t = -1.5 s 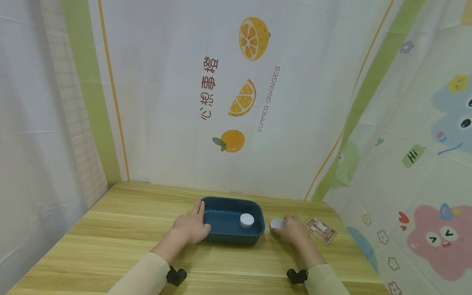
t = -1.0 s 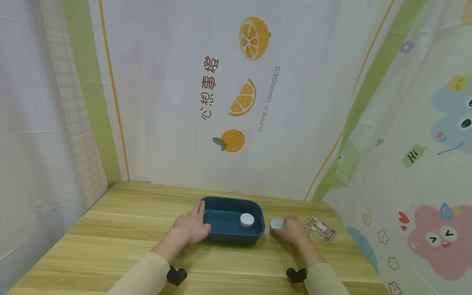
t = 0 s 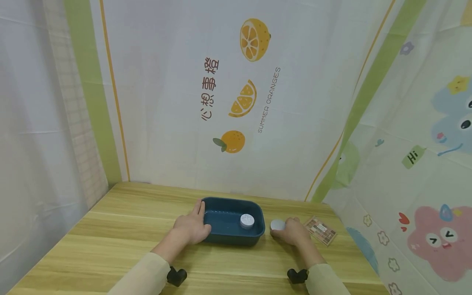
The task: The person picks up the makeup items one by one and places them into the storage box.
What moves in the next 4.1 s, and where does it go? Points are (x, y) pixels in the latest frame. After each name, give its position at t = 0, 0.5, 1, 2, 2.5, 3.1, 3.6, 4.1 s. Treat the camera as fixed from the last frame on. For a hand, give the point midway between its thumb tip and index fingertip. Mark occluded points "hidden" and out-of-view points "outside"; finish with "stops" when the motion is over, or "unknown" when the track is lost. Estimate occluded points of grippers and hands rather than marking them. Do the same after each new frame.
round white compact mirror: (278, 225) (277, 220) (274, 214) (270, 207) (260, 208) (248, 210) (240, 212) (232, 214)
right hand: (276, 232) (275, 227) (271, 216) (267, 210) (257, 212) (245, 214) (237, 216) (228, 218)

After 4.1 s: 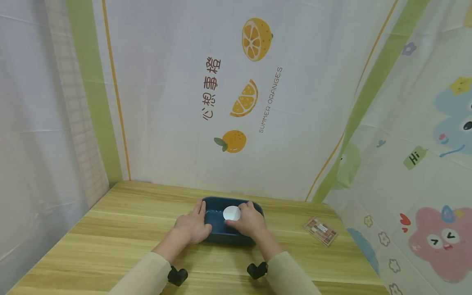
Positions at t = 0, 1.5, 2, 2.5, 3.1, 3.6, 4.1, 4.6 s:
round white compact mirror: (232, 214) (221, 218) stops
right hand: (228, 217) (219, 220) (218, 221) (219, 218) (227, 208) (242, 202) (266, 202) (289, 209)

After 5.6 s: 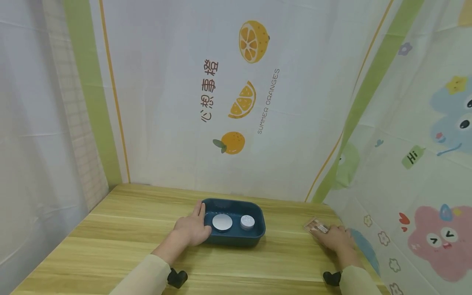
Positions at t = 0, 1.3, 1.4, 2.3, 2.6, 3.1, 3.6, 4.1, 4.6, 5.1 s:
eyeshadow palette: (319, 231) (319, 232) (318, 232) (314, 228) (310, 224) (302, 217) (292, 212) (280, 209) (268, 209) (257, 211)
right hand: (319, 231) (320, 235) (319, 236) (314, 231) (311, 227) (302, 222) (294, 216) (281, 212) (271, 213) (260, 216)

